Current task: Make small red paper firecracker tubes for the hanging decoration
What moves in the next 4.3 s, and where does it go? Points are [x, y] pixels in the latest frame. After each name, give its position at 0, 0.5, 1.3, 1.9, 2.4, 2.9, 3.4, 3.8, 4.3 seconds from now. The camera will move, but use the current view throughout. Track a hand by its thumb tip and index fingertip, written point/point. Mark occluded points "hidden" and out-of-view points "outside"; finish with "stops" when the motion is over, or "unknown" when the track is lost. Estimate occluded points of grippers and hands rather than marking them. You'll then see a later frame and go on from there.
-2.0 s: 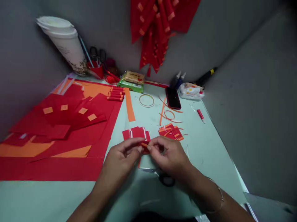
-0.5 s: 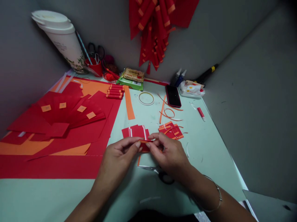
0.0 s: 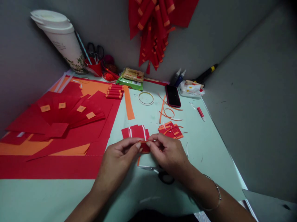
red paper square with orange edges: [145, 147] [145, 147] [145, 146] [145, 148] [144, 147] [142, 148] [143, 161] [132, 148] [130, 146]
long orange paper strip: hidden hidden hidden hidden [169, 154] [169, 154] [163, 148] [150, 123] [142, 113]
left hand: [142, 143]/[145, 141] [142, 141]/[142, 143] [141, 140]/[140, 141] [141, 141]/[142, 142] [137, 138]/[137, 140] [136, 136]/[136, 140] [151, 151]/[147, 152] [132, 136]/[129, 138] [128, 134]/[125, 136]
right hand: [150, 144]/[148, 143] [150, 145]/[148, 141] [152, 143]/[150, 144] [150, 149]/[151, 145] [153, 143]/[150, 143] [152, 145]/[152, 145] [153, 151]/[150, 153] [172, 129]/[168, 126] [172, 173]/[165, 174]

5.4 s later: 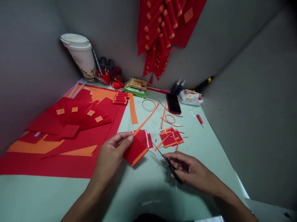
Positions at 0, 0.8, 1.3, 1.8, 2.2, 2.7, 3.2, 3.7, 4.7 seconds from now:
red paper square with orange edges: [135, 150] [140, 156] [141, 157] [141, 158] [140, 159] [136, 146] [144, 158] stops
black-handled scissors: [168, 162] [159, 161] [157, 161] [156, 161] [157, 162] [155, 176] stops
long orange paper strip: [148, 118] [156, 127] [158, 129] [158, 129] [148, 131] [137, 164] [134, 177] [136, 173] [134, 175]
short orange paper strip: [162, 141] [162, 141] [162, 141] [162, 141] [162, 141] [162, 141] [162, 141] [162, 141] [154, 116]
left hand: [134, 137]/[133, 135] [140, 141]/[138, 142] [141, 142]/[140, 144] [142, 142]/[140, 145] [143, 143]/[141, 144] [132, 135]/[129, 131] [148, 147]/[146, 143] [145, 143]/[142, 140] [144, 142]/[143, 141]
right hand: [172, 175]/[162, 160] [167, 175]/[155, 158] [164, 173]/[153, 158] [162, 173]/[151, 158] [160, 172]/[150, 160] [167, 184]/[157, 179] [154, 158]/[149, 146] [184, 146]/[172, 139] [164, 114]/[161, 110]

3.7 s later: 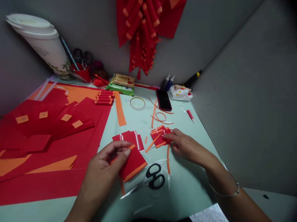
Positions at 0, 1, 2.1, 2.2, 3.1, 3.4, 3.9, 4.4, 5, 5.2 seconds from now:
red paper square with orange edges: [131, 164] [131, 165] [129, 164] [130, 164] [131, 166] [131, 166] [131, 166] [131, 165] [128, 156] [129, 157]
short orange paper strip: [154, 141] [142, 118] hidden hidden [138, 127] stops
left hand: [132, 150]/[129, 146] [132, 149]/[130, 147] [127, 148]/[125, 146] [128, 148]/[126, 146] [130, 148]/[129, 147] [131, 149]/[130, 147] [129, 148]/[127, 145] [131, 148]/[127, 145] [126, 145]/[123, 139] [127, 146]/[124, 140]
right hand: [176, 146]/[163, 139] [154, 114]/[151, 109] [141, 135]/[141, 136] [142, 135]/[142, 136] [150, 141]/[148, 143] [146, 126]/[145, 127] [164, 123]/[164, 124] [172, 137]/[171, 139] [175, 148]/[176, 150] [167, 167]/[163, 158]

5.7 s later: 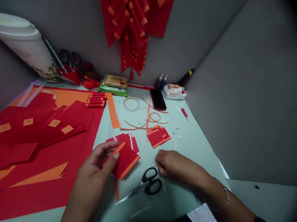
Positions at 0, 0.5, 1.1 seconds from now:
bunch of white tape backing scraps: [157, 163] [177, 132] [179, 121]
right hand: [162, 166]/[162, 170] [178, 134]/[179, 130] [179, 157]/[174, 152]

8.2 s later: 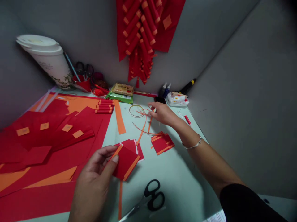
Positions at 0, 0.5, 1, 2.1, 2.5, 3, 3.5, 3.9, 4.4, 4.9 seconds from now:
red paper square with orange edges: [125, 162] [128, 165] [131, 165] [159, 141] [160, 143] [161, 145] stops
long orange paper strip: [121, 196] [120, 197] [121, 197] [122, 194] [123, 194] [123, 188] [125, 190] [124, 190] [124, 190] [122, 191]
short orange paper strip: [142, 131] [149, 119] stops
thin curved orange paper strip: [155, 133] [160, 126] [162, 116] stops
left hand: [120, 154]/[115, 149] [121, 154]/[118, 149] [125, 154]/[121, 150] [130, 156]/[127, 153] [128, 155]/[125, 152] [125, 156]/[120, 150] [126, 156]/[122, 149] [128, 157]/[123, 150] [128, 156]/[123, 150] [124, 156]/[121, 151]
right hand: [152, 112]/[149, 107] [161, 122]/[161, 123] [170, 124]/[170, 122] [163, 135]/[161, 134] [166, 136]/[165, 131] [152, 182]/[148, 177] outside/[157, 216] [157, 211]/[158, 211] [154, 218]/[153, 218] [185, 125]/[185, 121]

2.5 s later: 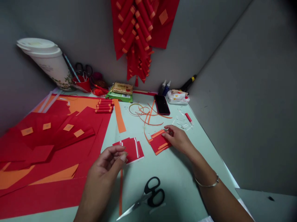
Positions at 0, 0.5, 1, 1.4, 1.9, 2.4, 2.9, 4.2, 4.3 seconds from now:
left hand: [126, 153]/[124, 150] [123, 153]/[119, 148] [125, 153]/[121, 147] [125, 154]/[121, 148] [126, 153]/[121, 148] [122, 153]/[119, 148] stops
right hand: [165, 133]/[164, 129] [151, 179]/[148, 175] outside/[157, 211] [156, 207]/[157, 207] [154, 213]/[152, 214] [184, 122]/[185, 118] [139, 158]/[135, 145] [171, 129]/[171, 119] [157, 140]/[153, 135]

